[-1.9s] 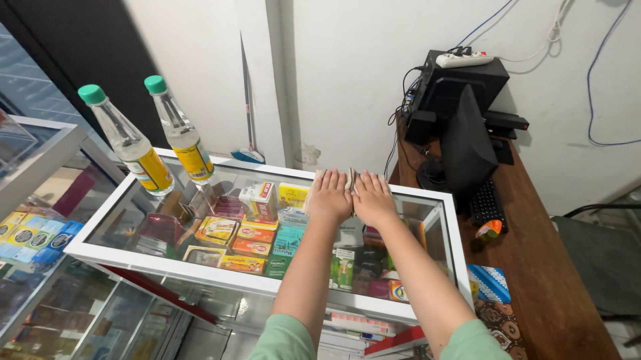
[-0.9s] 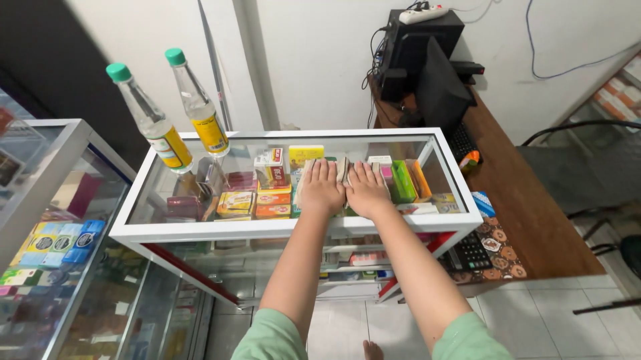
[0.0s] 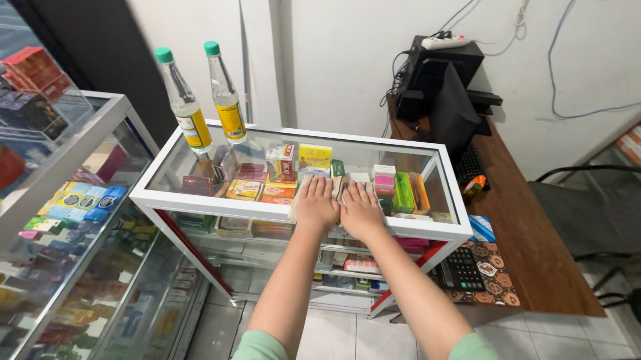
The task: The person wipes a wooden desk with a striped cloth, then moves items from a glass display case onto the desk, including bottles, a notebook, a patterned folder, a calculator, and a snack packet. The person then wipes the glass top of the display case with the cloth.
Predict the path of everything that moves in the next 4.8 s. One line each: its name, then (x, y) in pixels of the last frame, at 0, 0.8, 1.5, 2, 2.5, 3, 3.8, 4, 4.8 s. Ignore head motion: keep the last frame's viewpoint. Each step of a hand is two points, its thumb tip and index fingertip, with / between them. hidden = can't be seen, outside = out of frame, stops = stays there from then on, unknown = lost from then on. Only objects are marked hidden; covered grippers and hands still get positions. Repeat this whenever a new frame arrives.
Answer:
beige striped cloth: (338, 193) (326, 160) (318, 134) (315, 133) (305, 145) (292, 174) (285, 180) (283, 170) (278, 151)
left hand: (334, 200)/(329, 182) (324, 166)/(320, 152) (317, 141)/(315, 131) (314, 139)/(313, 130) (304, 153)/(304, 140) (292, 179)/(289, 163) (283, 187)/(281, 170) (281, 177)/(280, 161) (279, 150)/(280, 150)
right hand: (341, 204)/(344, 190) (330, 166)/(334, 157) (320, 140)/(326, 134) (317, 138)/(324, 132) (308, 153)/(317, 146) (297, 179)/(306, 170) (290, 188)/(296, 175) (288, 176)/(294, 166) (281, 147)/(297, 147)

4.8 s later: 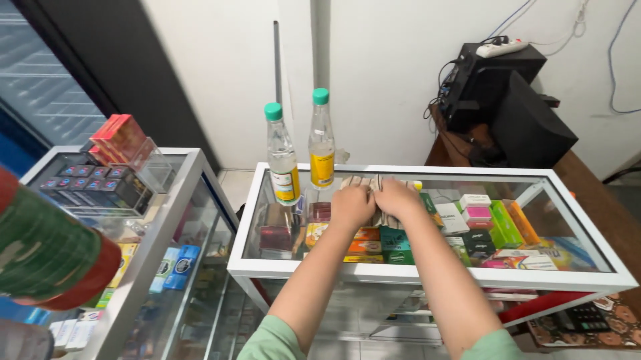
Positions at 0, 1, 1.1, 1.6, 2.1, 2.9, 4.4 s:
beige striped cloth: (373, 195) (381, 207) (381, 207) (381, 207) (381, 207) (381, 207) (375, 197)
clear bottle with green cap and yellow label: (281, 159) (273, 170) (260, 178) (125, 274) outside outside hidden
clear bottle with green cap and yellow label: (322, 143) (304, 154) (293, 161) (180, 224) outside outside outside
left hand: (374, 194)/(369, 192) (299, 177)/(261, 169) (287, 183)/(246, 176) (166, 278)/(89, 288) outside outside (364, 203)/(363, 184)
right hand: (372, 189)/(382, 184) (295, 175)/(315, 127) (287, 182)/(304, 133) (172, 272)/(176, 199) outside outside (382, 196)/(384, 180)

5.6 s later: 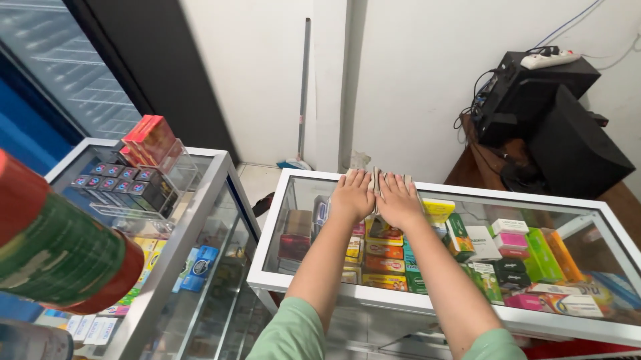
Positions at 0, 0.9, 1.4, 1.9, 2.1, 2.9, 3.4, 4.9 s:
beige striped cloth: (376, 186) (302, 183) (298, 185) (295, 212) (294, 228) (312, 271) (370, 279) (334, 229)
left hand: (371, 190)/(369, 175) (296, 188)/(296, 171) (293, 189)/(291, 173) (290, 217)/(286, 199) (288, 234)/(283, 213) (308, 282)/(294, 253) (369, 291)/(353, 259) (326, 232)/(320, 211)
right hand: (375, 191)/(381, 176) (301, 189)/(307, 172) (297, 191)/(302, 176) (295, 221)/(301, 202) (294, 236)/(300, 214) (316, 288)/(318, 261) (376, 299)/(376, 271) (337, 235)/(340, 214)

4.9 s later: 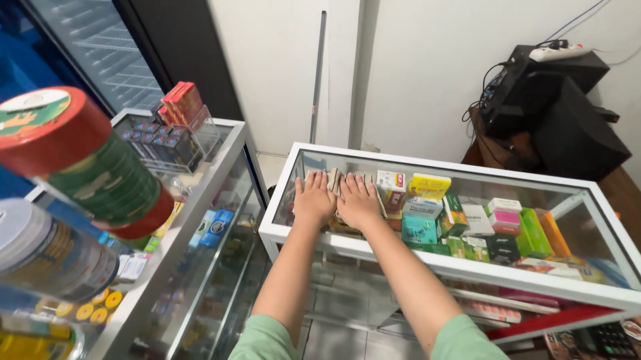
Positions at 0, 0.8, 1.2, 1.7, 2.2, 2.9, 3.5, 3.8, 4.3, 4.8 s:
beige striped cloth: (335, 190) (333, 159) (337, 167) (351, 192) (371, 212) (410, 229) (415, 202) (417, 183) (421, 170) (429, 184)
left hand: (328, 192)/(324, 175) (329, 155)/(322, 146) (337, 169)/(330, 154) (350, 195)/(343, 177) (372, 218)/(361, 198) (412, 235)/(398, 211) (416, 203)/(404, 185) (419, 183)/(406, 168) (421, 169)/(413, 157) (428, 186)/(419, 169)
right hand: (338, 195)/(342, 180) (334, 162)/(345, 150) (338, 173)/(349, 160) (357, 198)/(361, 183) (376, 223)/(380, 205) (418, 240)/(418, 223) (423, 210)/(421, 195) (425, 190)/(424, 177) (428, 175)/(427, 164) (436, 191)/(436, 179)

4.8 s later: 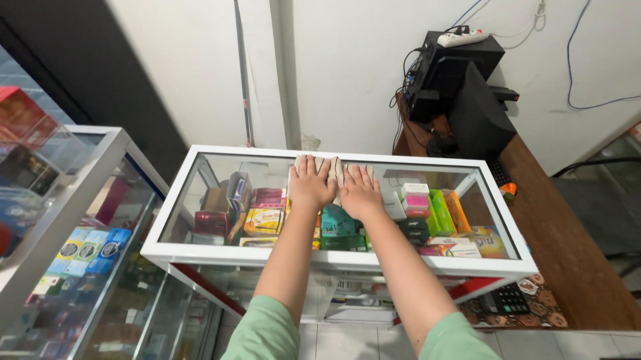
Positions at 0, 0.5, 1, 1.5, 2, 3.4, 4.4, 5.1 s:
beige striped cloth: (337, 177) (352, 207) (375, 233) (385, 230) (389, 206) (402, 177) (448, 227) (472, 239)
left hand: (334, 179)/(327, 162) (351, 210)/(339, 190) (378, 236)/(363, 212) (386, 233)/(371, 212) (391, 206)/(377, 189) (402, 176)/(390, 161) (452, 231)/(433, 209) (482, 243)/(457, 220)
right hand: (342, 184)/(345, 170) (359, 214)/(360, 197) (385, 241)/(384, 221) (396, 241)/(393, 219) (398, 215)/(397, 196) (411, 181)/(410, 167) (457, 235)/(451, 215) (483, 245)/(476, 224)

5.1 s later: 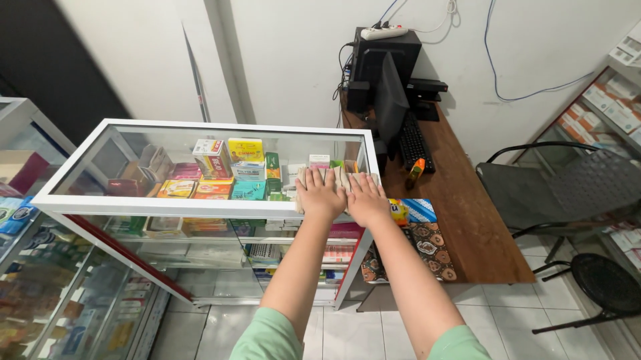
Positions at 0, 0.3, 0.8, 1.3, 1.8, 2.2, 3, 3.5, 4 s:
beige striped cloth: (342, 187) (344, 178) (345, 161) (341, 138) (333, 134) (320, 133) (320, 131) (314, 131) (283, 130)
left hand: (343, 187)/(331, 172) (345, 177)/(334, 164) (345, 158)/(336, 148) (339, 137)/(335, 128) (328, 132)/(328, 125) (315, 130)/(317, 124) (315, 130)/(316, 124) (309, 131)/(309, 124) (276, 130)/(278, 124)
right hand: (349, 191)/(351, 177) (352, 182)/(353, 169) (352, 162)/(355, 151) (347, 143)/(350, 133) (337, 137)/(343, 128) (324, 136)/(331, 128) (323, 135)/(330, 128) (315, 135)/(323, 127) (285, 134)/(293, 127)

